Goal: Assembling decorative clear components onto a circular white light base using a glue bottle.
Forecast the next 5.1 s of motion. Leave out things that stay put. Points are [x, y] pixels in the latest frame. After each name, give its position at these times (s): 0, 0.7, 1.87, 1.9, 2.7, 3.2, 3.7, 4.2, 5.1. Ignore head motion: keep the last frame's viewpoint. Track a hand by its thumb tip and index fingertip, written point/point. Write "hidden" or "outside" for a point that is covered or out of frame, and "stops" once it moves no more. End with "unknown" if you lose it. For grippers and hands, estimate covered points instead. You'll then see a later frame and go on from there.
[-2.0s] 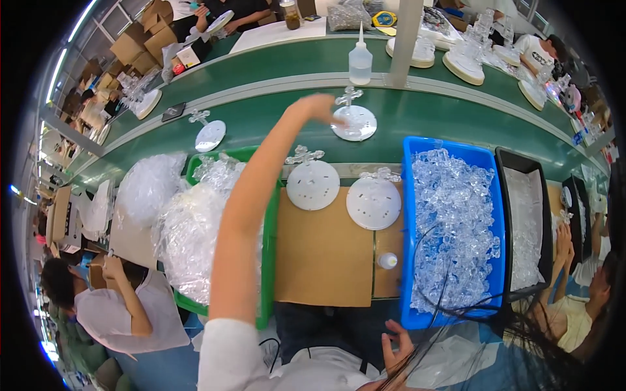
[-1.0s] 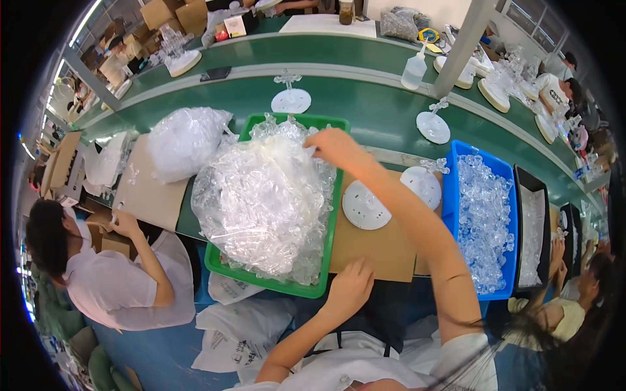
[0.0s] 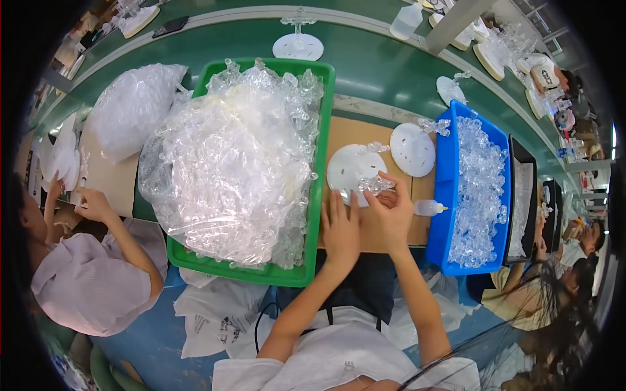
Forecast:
white round base with clear cross: [356, 174] [367, 204] stops
white round base with clear cross: [297, 48] [297, 48] [297, 48] [297, 48] [297, 48] [420, 70] [354, 137] [349, 142] [349, 142]
long clear plastic figurine: [375, 185] [371, 191] [377, 189] [377, 189] [457, 112] [423, 51] [358, 97] [394, 223] [380, 216]
left hand: [364, 220]/[352, 193] [374, 246]/[368, 226] [377, 246]/[371, 228] [378, 246]/[372, 229] [372, 249]/[366, 227] [368, 257]/[364, 235] [370, 249]/[366, 225] [380, 265]/[380, 242] [360, 258]/[366, 237]
right hand: [368, 193]/[380, 177] [363, 197]/[375, 189] [363, 197]/[378, 196] [364, 198]/[379, 197] [448, 119]/[453, 99] [422, 56]/[422, 49] [354, 113]/[349, 99] [400, 227]/[403, 215] [370, 223]/[386, 225]

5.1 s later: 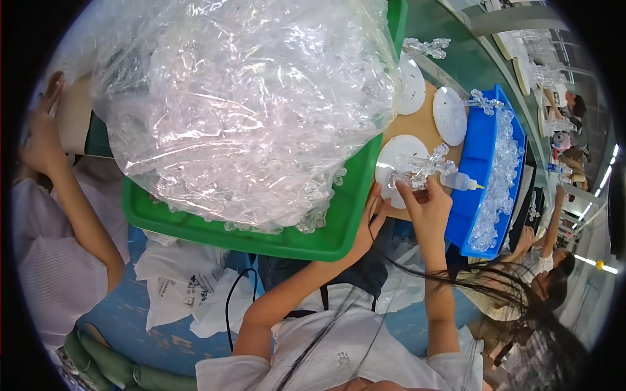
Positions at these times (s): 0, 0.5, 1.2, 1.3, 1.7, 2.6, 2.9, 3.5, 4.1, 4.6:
long clear plastic figurine: [409, 179] [403, 179] [400, 181] [399, 178] [402, 178] [419, 185] [415, 183] [414, 180] [393, 159] [393, 159]
left hand: [369, 222]/[384, 199] [373, 222]/[384, 200] [378, 218]/[388, 198] [380, 218]/[387, 198] [380, 217]/[384, 197] [385, 209]/[394, 191] [387, 210]/[391, 190] [387, 219]/[392, 203] [362, 204]/[361, 176] [358, 196]/[361, 168]
right hand: [396, 185]/[413, 191] [392, 186]/[407, 190] [389, 185]/[403, 180] [387, 184]/[402, 180] [391, 185]/[407, 184] [416, 191]/[429, 182] [401, 190]/[413, 181] [397, 184]/[410, 175] [467, 211]/[471, 199] [465, 215]/[466, 200]

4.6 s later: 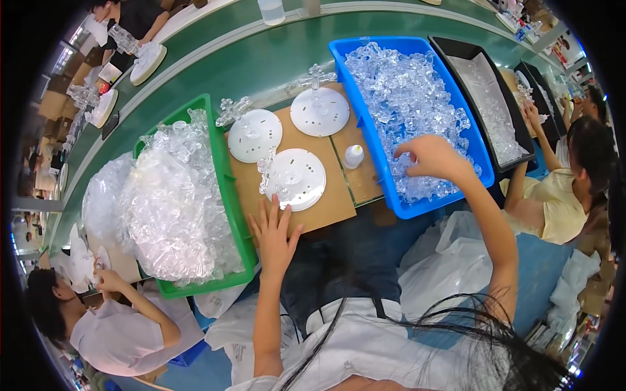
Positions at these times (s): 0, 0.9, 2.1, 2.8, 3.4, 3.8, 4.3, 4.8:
white round base with clear cross: [294, 180] [294, 180] [294, 180] [294, 180] [294, 180] [294, 180] [294, 180] [312, 167]
small glue bottle with yellow tip: [353, 156] [353, 156] [353, 156] [353, 156] [336, 220] [328, 223] [331, 226] [341, 216]
long clear plastic figurine: [277, 188] [277, 188] [277, 188] [277, 188] [277, 188] [277, 188] [277, 188] [301, 183]
small clear plastic ornament: [403, 161] [312, 238] [306, 189] [304, 191] [304, 191] [304, 191] [304, 191] [328, 172]
left hand: [300, 226]/[288, 207] [305, 242]/[296, 220] [304, 230]/[298, 209] [307, 229]/[301, 207] [314, 225]/[303, 202] [309, 225]/[302, 202] [309, 225]/[303, 201] [305, 226]/[297, 206]
right hand: [409, 171]/[402, 157] [313, 256]/[315, 234] [307, 194]/[314, 184] [342, 183]/[368, 159] [330, 231]/[340, 214] [321, 232]/[331, 221] [321, 236]/[332, 222] [335, 224]/[345, 212]

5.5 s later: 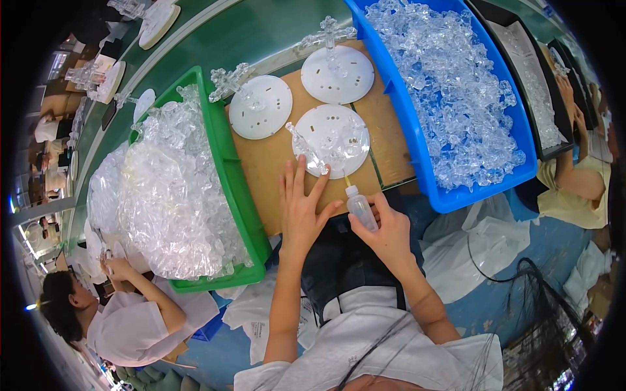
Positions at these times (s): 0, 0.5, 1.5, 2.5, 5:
white round base with clear cross: [331, 141] [329, 141] [314, 160] outside outside
white round base with clear cross: [144, 104] [144, 104] [144, 104] [199, 59] [301, 172]
small glue bottle with yellow tip: [361, 209] [352, 206] [382, 159] [382, 163] hidden
left hand: [338, 202]/[328, 168] [334, 200]/[312, 165] [285, 154]/[263, 134] [181, 50]/[178, 42] unknown
right hand: [352, 216]/[365, 203] [345, 214]/[359, 200] [362, 164]/[390, 139] [371, 187]/[392, 152] [207, 87]/[198, 83]

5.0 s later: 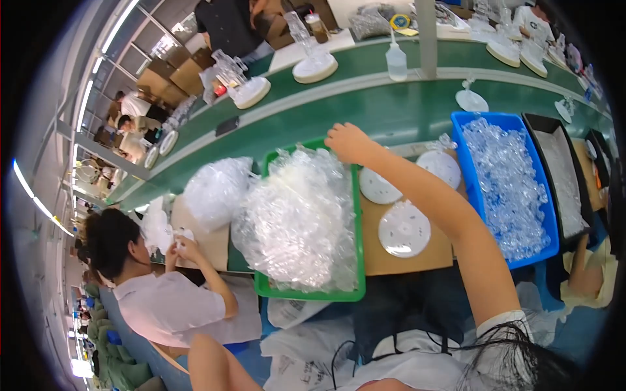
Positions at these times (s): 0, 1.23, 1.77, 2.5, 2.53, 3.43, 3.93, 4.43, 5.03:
long clear plastic figurine: hidden [410, 255] [404, 250] [413, 235] [414, 234] [411, 233] [414, 236] [390, 230] [390, 230]
right hand: [338, 149]/[332, 143] [420, 264]/[421, 249] [416, 252]/[406, 244] [413, 244]/[419, 232] [416, 243]/[422, 231] [411, 243]/[421, 237] [407, 245]/[415, 238] [492, 220]/[490, 207] [510, 212]/[510, 195]

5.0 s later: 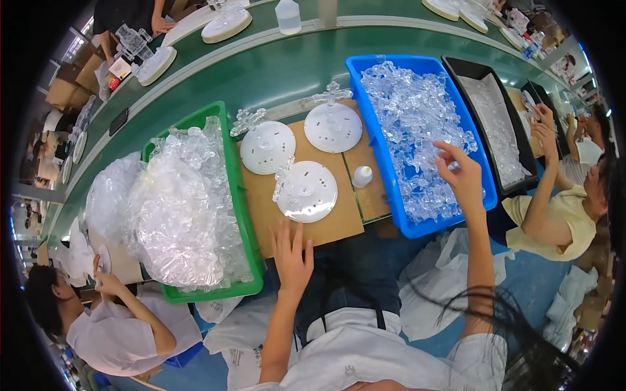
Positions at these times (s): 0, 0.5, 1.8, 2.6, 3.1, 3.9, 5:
white round base with clear cross: [305, 192] [305, 192] [305, 192] [305, 192] [305, 192] [305, 192] [321, 186]
small glue bottle with yellow tip: [362, 177] [362, 177] [362, 177] [340, 230] [336, 236] [350, 239] [340, 238]
long clear plastic figurine: [290, 199] [290, 199] [290, 199] [290, 199] [290, 199] [290, 199] [308, 203]
small clear plastic ornament: [445, 159] [326, 244] [318, 204] [318, 204] [318, 204] [318, 204] [334, 198]
left hand: [312, 243]/[302, 222] [316, 243]/[307, 218] [312, 232]/[311, 210] [310, 232]/[310, 210] [311, 232]/[310, 209] [324, 231]/[327, 206] [312, 228]/[309, 208]
right hand: [435, 167]/[434, 147] [334, 247]/[335, 230] [356, 214]/[373, 196] [336, 240]/[345, 224] [331, 246]/[340, 230] [342, 251]/[350, 237] [334, 249]/[343, 233]

